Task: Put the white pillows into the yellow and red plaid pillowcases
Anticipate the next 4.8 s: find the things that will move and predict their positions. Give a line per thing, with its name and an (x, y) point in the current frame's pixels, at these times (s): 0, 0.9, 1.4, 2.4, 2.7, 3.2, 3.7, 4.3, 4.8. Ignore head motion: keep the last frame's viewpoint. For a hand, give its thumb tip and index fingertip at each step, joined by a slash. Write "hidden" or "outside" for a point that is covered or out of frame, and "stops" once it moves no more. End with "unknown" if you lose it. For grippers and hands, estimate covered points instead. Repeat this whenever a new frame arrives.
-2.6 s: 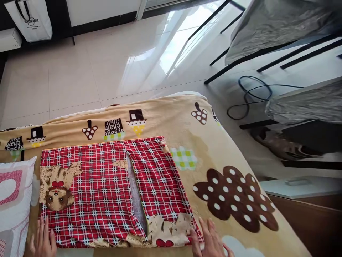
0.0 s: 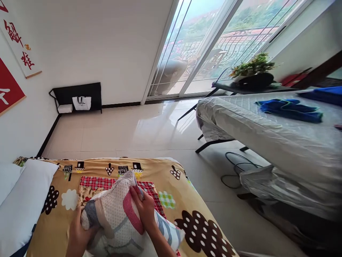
white pillow with pink and grey pattern: (124, 220) (143, 216) (138, 210) (188, 228) (187, 233) (179, 226) (181, 228) (180, 227) (185, 228)
red plaid pillowcase: (115, 194) (115, 194) (115, 194) (115, 194) (115, 194) (134, 187) (135, 189) (133, 188) (139, 180)
left hand: (94, 222)/(87, 208) (110, 215)/(110, 210) (116, 230)/(115, 214) (106, 229)/(107, 228) (129, 220)/(133, 221) (129, 212)/(131, 214) (128, 210)/(130, 211) (127, 217)/(130, 219) (135, 204)/(138, 209)
right hand: (131, 188)/(134, 200) (114, 242)/(110, 201) (115, 214)/(109, 202) (140, 205)/(136, 205) (146, 206)/(142, 207) (138, 205)/(135, 207) (128, 207)/(125, 200) (144, 224)/(134, 201) (136, 210)/(132, 204)

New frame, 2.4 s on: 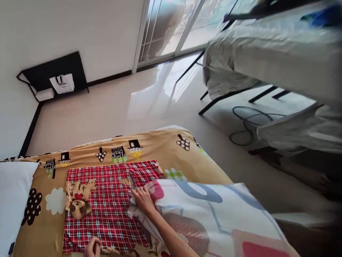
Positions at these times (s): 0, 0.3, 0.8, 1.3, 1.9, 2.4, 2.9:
white pillow with pink and grey pattern: (206, 218) (205, 225) (193, 216) (196, 217) (193, 216) (202, 217) (193, 219)
left hand: (97, 233)/(99, 231) (127, 214)/(132, 213) (126, 203)/(129, 205) (124, 203)/(126, 202) (124, 211)/(127, 213) (131, 195)/(135, 201) (129, 190)/(130, 190)
right hand: (137, 194)/(133, 194) (145, 194)/(141, 195) (135, 195)/(132, 198) (123, 199)/(119, 190) (146, 217)/(130, 190) (133, 200)/(128, 193) (150, 192)/(149, 185)

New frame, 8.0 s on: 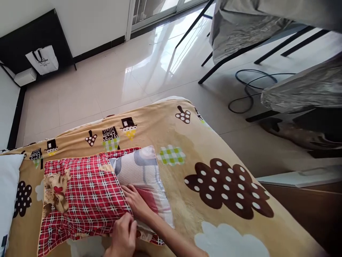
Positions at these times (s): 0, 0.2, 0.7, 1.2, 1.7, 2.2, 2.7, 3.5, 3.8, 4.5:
white pillow with pink and grey pattern: (134, 184) (138, 189) (137, 201) (133, 206) (129, 198) (123, 198) (121, 197) (120, 198) (122, 199) (115, 201)
red plaid pillowcase: (88, 198) (88, 197) (86, 199) (85, 200) (85, 199) (78, 188) (77, 185) (77, 190) (78, 193) (75, 190)
left hand: (134, 220)/(136, 228) (117, 225)/(119, 229) (107, 167)/(105, 166) (110, 160)/(111, 166) (105, 165)/(106, 169) (103, 191)/(103, 189) (91, 221)/(91, 225) (105, 244)/(111, 243) (93, 240)/(92, 246) (105, 172)/(109, 177)
right hand: (118, 195)/(114, 194) (137, 201)/(130, 189) (128, 184)/(122, 161) (113, 179)/(110, 178) (133, 180)/(133, 168) (132, 188)/(130, 182) (131, 215)/(134, 204) (90, 214)/(93, 220) (113, 209)/(107, 205) (101, 172)/(96, 172)

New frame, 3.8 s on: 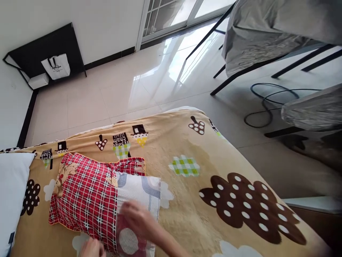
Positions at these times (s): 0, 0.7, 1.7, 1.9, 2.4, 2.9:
white pillow with pink and grey pattern: (134, 207) (127, 209) (129, 196) (129, 194) (133, 196) (126, 196)
red plaid pillowcase: (88, 196) (88, 192) (92, 193) (93, 191) (89, 184) (85, 188)
left hand: (103, 247)/(102, 254) (118, 177)/(122, 183) (99, 190)/(96, 178) (100, 190)/(97, 177) (98, 176)/(97, 168) (103, 166)/(105, 170)
right hand: (126, 216)/(119, 212) (113, 177)/(107, 177) (121, 185)/(119, 171) (122, 186)/(120, 172) (121, 182)/(119, 171) (119, 176)/(115, 173)

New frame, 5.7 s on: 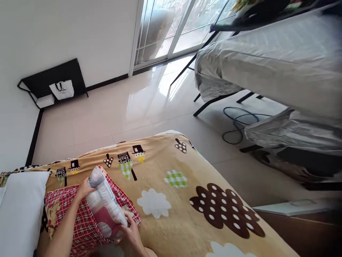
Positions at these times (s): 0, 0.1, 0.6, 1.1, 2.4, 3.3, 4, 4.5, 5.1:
white pillow with pink and grey pattern: hidden (100, 200) (85, 219) (90, 240) (103, 241) (106, 219) (101, 212) (91, 220) (96, 226)
red plaid pillowcase: hidden (74, 224) (78, 186) (73, 229) (105, 209) (87, 196) (79, 203) (74, 211) (72, 214)

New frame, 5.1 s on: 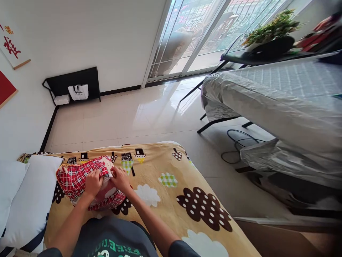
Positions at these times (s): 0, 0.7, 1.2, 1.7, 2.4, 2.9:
red plaid pillowcase: (91, 181) (92, 174) (92, 175) (96, 177) (101, 174) (107, 178)
left hand: (100, 176)/(101, 174) (102, 177)/(104, 177) (101, 183)/(104, 181) (75, 180)/(71, 175) (73, 171)/(73, 168) (90, 177)/(88, 172)
right hand: (112, 174)/(110, 172) (100, 175)/(97, 169) (111, 165)/(110, 159) (120, 172)/(119, 174) (126, 171)/(123, 172) (123, 167)/(120, 160)

